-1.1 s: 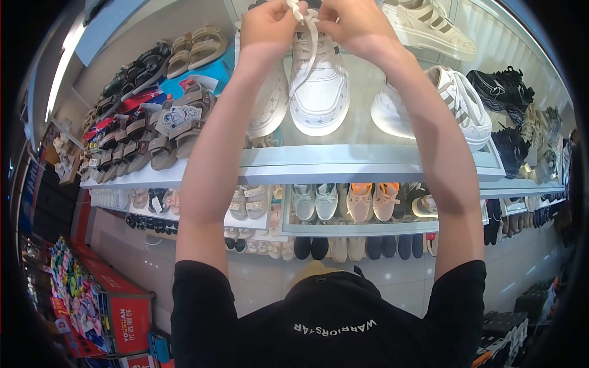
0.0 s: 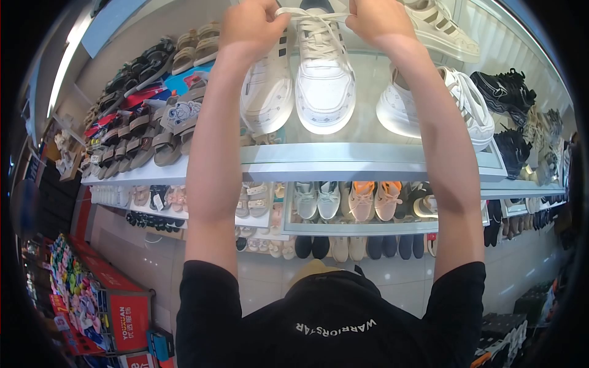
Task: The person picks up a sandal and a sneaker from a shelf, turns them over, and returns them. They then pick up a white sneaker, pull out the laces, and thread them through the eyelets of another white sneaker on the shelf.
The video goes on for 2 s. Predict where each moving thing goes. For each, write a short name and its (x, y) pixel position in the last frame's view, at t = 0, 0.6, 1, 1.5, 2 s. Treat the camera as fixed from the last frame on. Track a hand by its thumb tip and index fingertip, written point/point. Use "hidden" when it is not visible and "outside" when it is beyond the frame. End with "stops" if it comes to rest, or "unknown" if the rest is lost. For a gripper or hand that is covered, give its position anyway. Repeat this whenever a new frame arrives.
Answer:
left hand: (284, 13)/(271, 19) (267, 8)/(262, 27) (274, 16)/(266, 32) (274, 17)/(270, 29) (280, 27)/(269, 42)
right hand: (356, 11)/(359, 11) (355, 21)/(357, 19) (358, 21)/(362, 25) (368, 2)/outside outside

